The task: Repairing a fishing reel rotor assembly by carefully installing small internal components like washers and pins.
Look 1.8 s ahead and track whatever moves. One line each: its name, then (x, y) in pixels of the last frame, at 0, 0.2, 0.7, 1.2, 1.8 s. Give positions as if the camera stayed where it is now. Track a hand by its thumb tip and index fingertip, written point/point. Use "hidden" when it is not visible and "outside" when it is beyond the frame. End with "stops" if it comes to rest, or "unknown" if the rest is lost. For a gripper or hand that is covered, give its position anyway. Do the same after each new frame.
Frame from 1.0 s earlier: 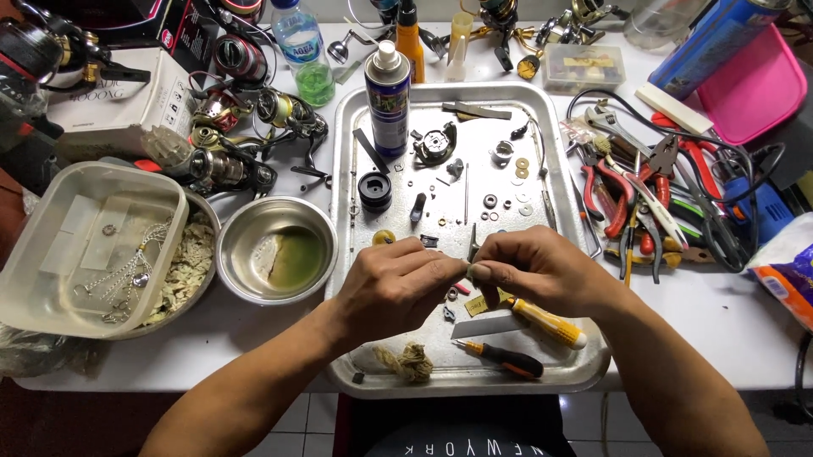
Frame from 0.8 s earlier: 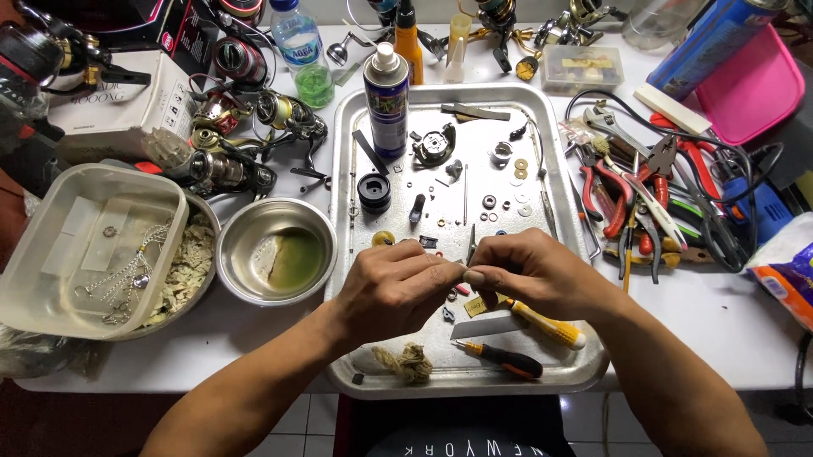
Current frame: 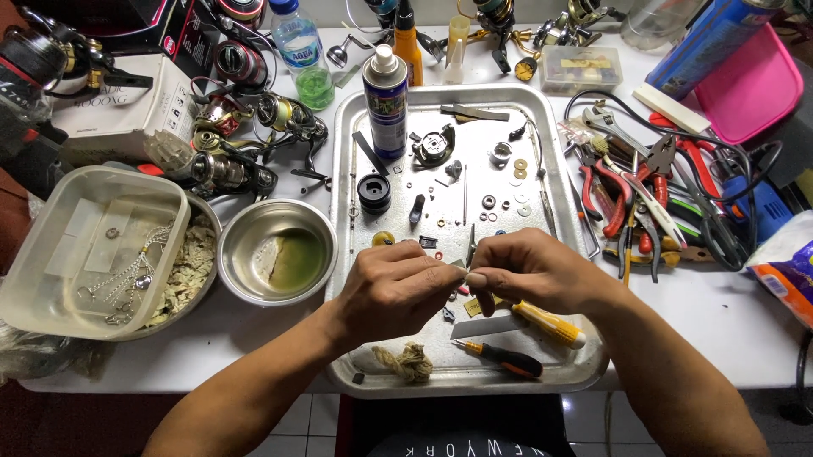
right hand: (474, 280)/(478, 295) (476, 280)/(477, 297) (467, 289)/(470, 306) stops

